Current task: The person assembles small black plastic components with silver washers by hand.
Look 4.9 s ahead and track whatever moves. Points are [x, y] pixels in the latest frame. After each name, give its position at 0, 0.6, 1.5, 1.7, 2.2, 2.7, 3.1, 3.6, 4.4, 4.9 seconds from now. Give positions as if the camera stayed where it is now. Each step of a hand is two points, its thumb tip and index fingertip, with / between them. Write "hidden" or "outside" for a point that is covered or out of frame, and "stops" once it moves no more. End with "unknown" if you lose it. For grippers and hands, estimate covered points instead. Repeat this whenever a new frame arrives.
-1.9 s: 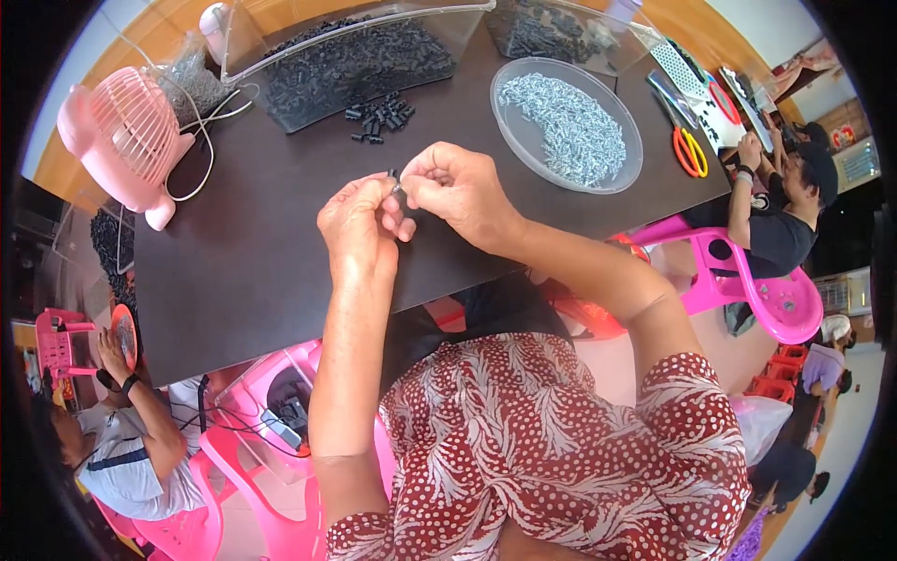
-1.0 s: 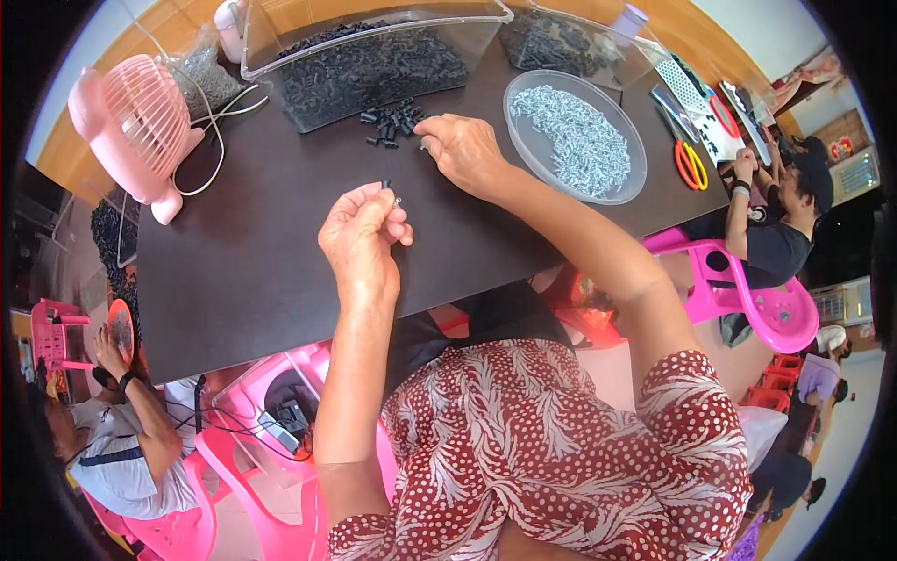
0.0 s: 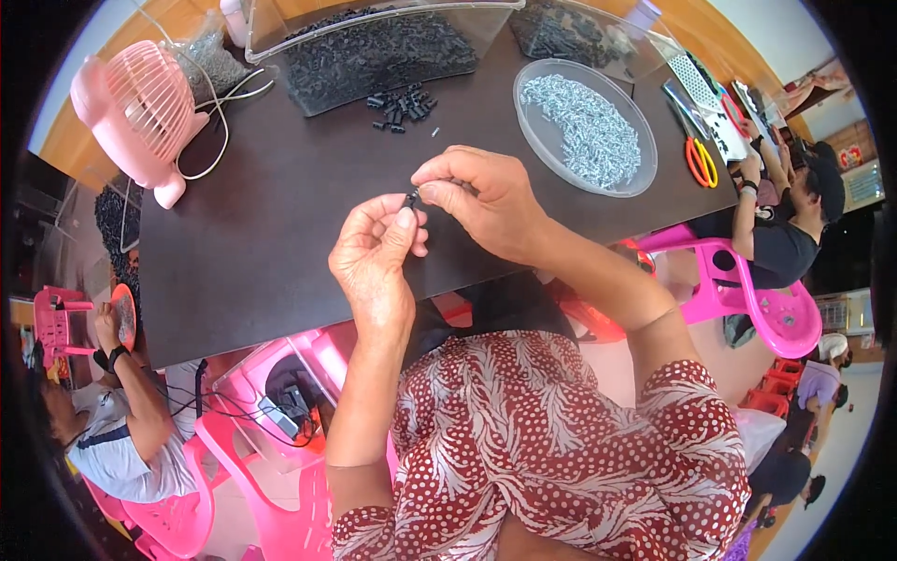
small black plastic housing: [409, 202] [416, 210] [400, 221] [399, 220] [399, 219] [395, 207] [393, 205] [408, 221] [423, 231] [427, 234]
small black plastic cap: hidden hidden hidden hidden hidden [405, 217] [405, 216] [415, 207] [420, 220] [424, 222]
left hand: [408, 208]/[403, 200] [411, 215]/[409, 206] [393, 225]/[398, 220] [389, 224]/[396, 218] [389, 223]/[396, 215] [389, 212]/[393, 208] [389, 211]/[389, 206] [398, 227]/[404, 218] [407, 229]/[418, 220] [408, 223]/[422, 224]
right hand: [429, 188]/[424, 178] [436, 212]/[421, 196] [420, 131]/[415, 124] [399, 124]/[398, 120] [382, 137]/[371, 130] [417, 215]/[413, 201] [422, 227]/[423, 211] [434, 196]/[425, 189] [430, 210]/[429, 208] [429, 210]/[429, 205]

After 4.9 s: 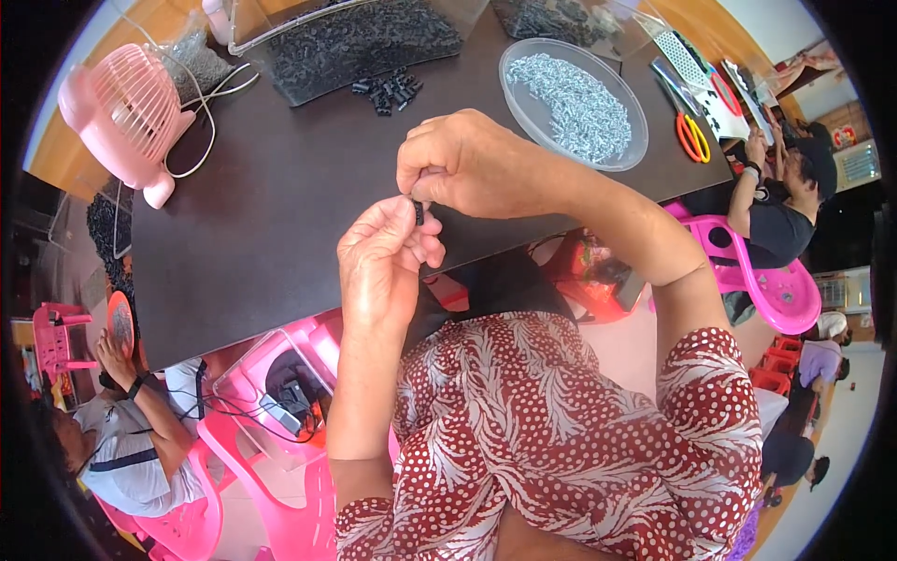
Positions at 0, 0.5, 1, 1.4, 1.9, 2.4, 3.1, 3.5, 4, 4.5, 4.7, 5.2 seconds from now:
small black plastic housing: [419, 213] [404, 215] [411, 210] [408, 215] [405, 207] [404, 209] [412, 218] [410, 219] [405, 217] [406, 214] [405, 214] [403, 222]
small black plastic cap: [415, 201] [404, 193] [405, 197] [403, 203] [401, 200] [405, 198] [410, 210] [409, 207] [403, 205] [404, 205] [403, 206] [398, 214]
left hand: [399, 203]/[414, 203] [389, 200]/[403, 197] [393, 203]/[407, 197] [386, 203]/[403, 199] [396, 209]/[397, 197] [387, 212]/[398, 196] [395, 216]/[399, 203] [397, 216]/[402, 206] [391, 215]/[397, 202] [392, 216]/[393, 199] stops
right hand: [420, 188]/[420, 183] [421, 205]/[404, 180] [423, 222]/[402, 183] [423, 228]/[403, 190] [418, 228]/[400, 187] [418, 217]/[400, 185] [424, 224]/[410, 201] [429, 212]/[419, 204] [420, 229]/[407, 193] [414, 228]/[410, 198] [415, 226]/[411, 202] [413, 239]/[419, 216]

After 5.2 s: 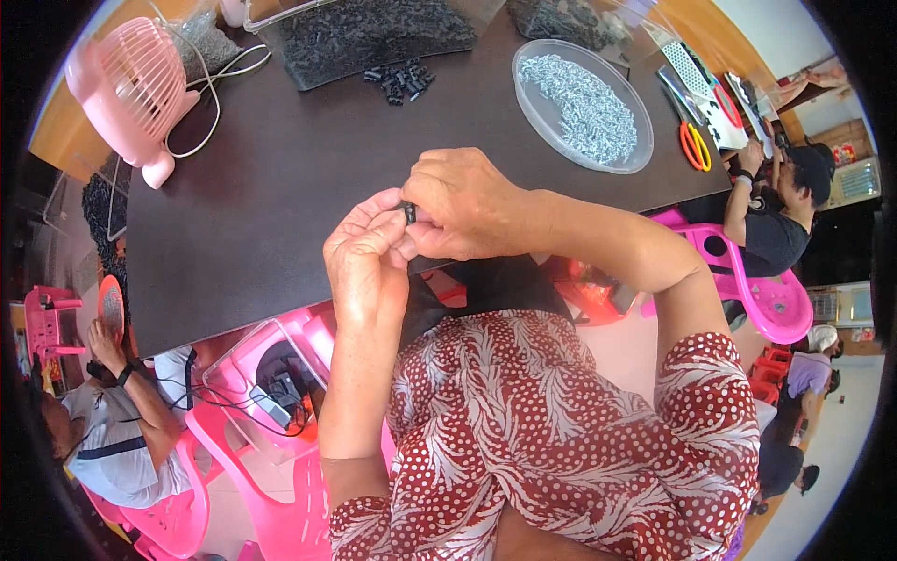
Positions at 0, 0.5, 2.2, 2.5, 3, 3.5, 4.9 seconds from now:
small silver metal pin: [415, 97] [415, 97] hidden hidden hidden hidden [387, 194]
small black plastic housing: hidden hidden hidden hidden hidden [360, 94] [376, 194]
left hand: [395, 213]/[395, 193] [393, 207]/[396, 190] [356, 96]/[359, 79] [343, 107]/[349, 93] [362, 96]/[356, 85] [360, 101]/[356, 98] [350, 193]/[365, 186]
right hand: [419, 231]/[427, 208] [417, 231]/[417, 200] [432, 116]/[419, 108] [432, 111]/[428, 109] [426, 111]/[430, 108] [428, 125]/[434, 117] [399, 186]/[391, 163]

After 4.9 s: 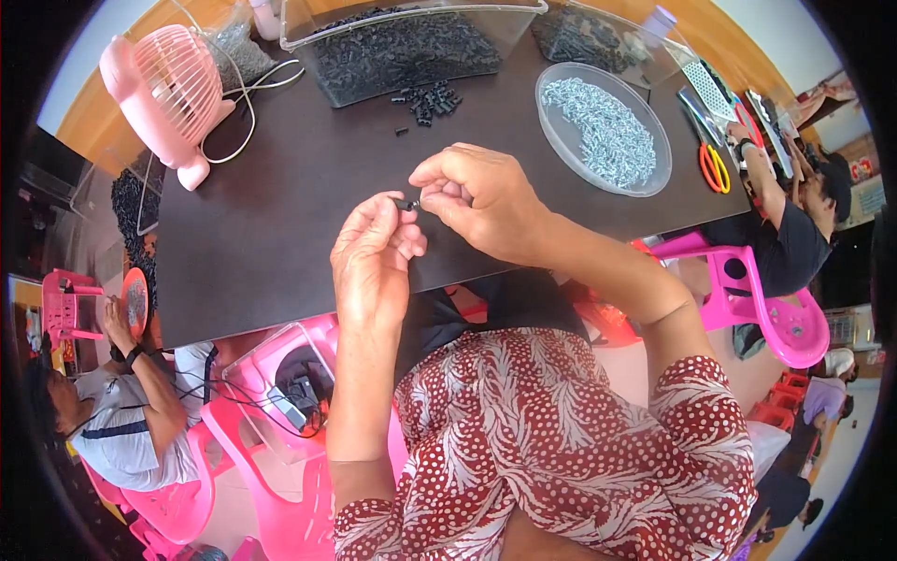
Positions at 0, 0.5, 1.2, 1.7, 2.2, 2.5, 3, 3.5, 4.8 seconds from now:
small black plastic housing: [406, 205] [414, 208] [422, 211] [399, 197] [400, 202] [416, 202] [428, 206] [436, 215] [448, 217]
small black plastic cap: [401, 130] [401, 130] [401, 130] [399, 150] [397, 171] [415, 180] [426, 193] [433, 203] [446, 204]
left hand: [382, 202]/[396, 197] [393, 211]/[402, 205] [418, 210]/[421, 203] [392, 206]/[397, 195] [391, 210]/[398, 198] [407, 209]/[412, 198] [417, 210]/[421, 198] [423, 210]/[431, 208] [431, 209]/[441, 209]
right hand: [429, 198]/[422, 176] [430, 199]/[420, 181] [437, 225]/[420, 195] [408, 138]/[402, 132] [405, 168]/[395, 161] [428, 179]/[415, 168] [435, 192]/[425, 183] [442, 204]/[431, 195] [452, 231]/[440, 186]

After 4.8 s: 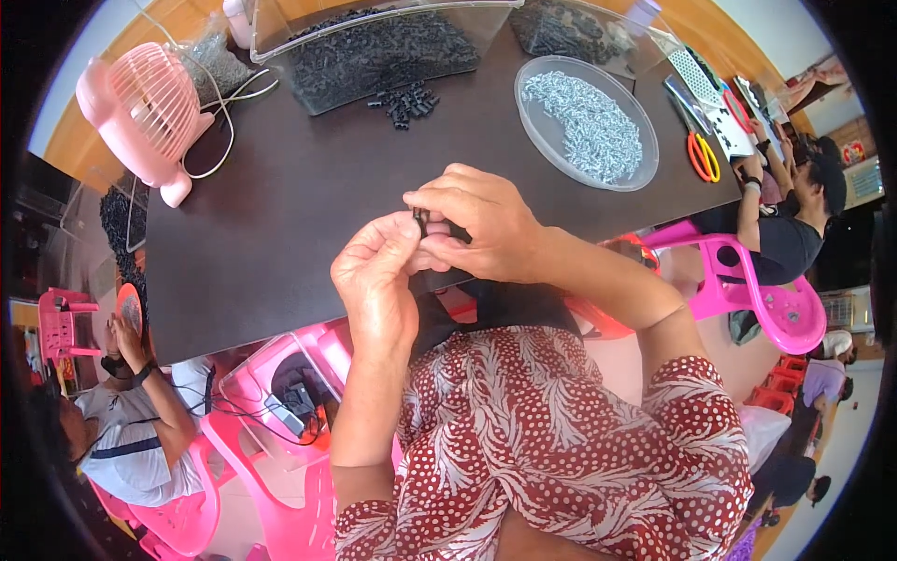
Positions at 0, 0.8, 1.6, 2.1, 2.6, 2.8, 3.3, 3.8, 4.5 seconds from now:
small black plastic housing: [422, 226] [408, 233] [420, 236] [425, 247] [430, 247] [432, 238] [491, 195] [500, 181] [619, 1]
small black plastic cap: [419, 213] [405, 219] [419, 226] [421, 237] [429, 240] [430, 229] [496, 184] [505, 169] hidden
left hand: [404, 219]/[414, 218] [392, 228]/[401, 218] [401, 234]/[426, 230] [405, 247]/[426, 244] [411, 244]/[428, 243] [409, 238]/[434, 235] [383, 344]/[391, 337] [134, 337]/[124, 324] [130, 316]/[123, 300]
right hand: [428, 239]/[412, 195] [417, 240]/[401, 201] [429, 237]/[413, 210] [432, 249]/[412, 220] [436, 250]/[420, 225] [436, 246]/[423, 215] [479, 211]/[488, 170] [491, 190]/[502, 148] [604, 7]/outside

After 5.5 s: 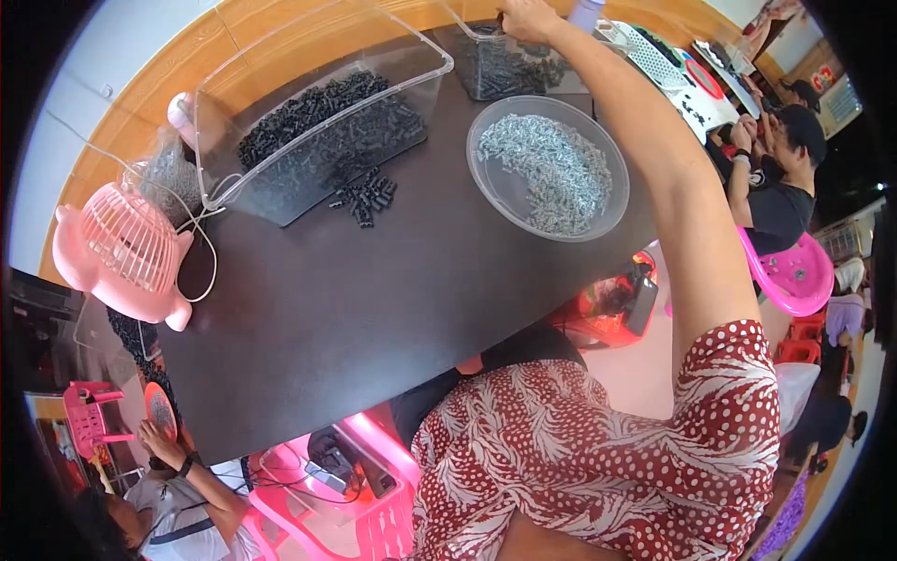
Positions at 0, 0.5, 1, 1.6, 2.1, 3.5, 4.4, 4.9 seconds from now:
small black plastic housing: hidden hidden hidden hidden hidden [398, 291] [390, 307] [390, 315]
left hand: [180, 406]/[179, 392] [192, 425]/[195, 413] [205, 427]/[213, 419] [288, 465]/[298, 461] [332, 257]/[330, 243] [386, 300]/[383, 287] [383, 312]/[382, 303] [386, 317]/[385, 305]
right hand: [508, 20]/[513, 19] [509, 22]/[505, 18] [488, 114]/[477, 104] [508, 168]/[507, 163] [510, 172]/[505, 165] [421, 283]/[415, 275] [410, 310]/[392, 301] [405, 316]/[386, 307]

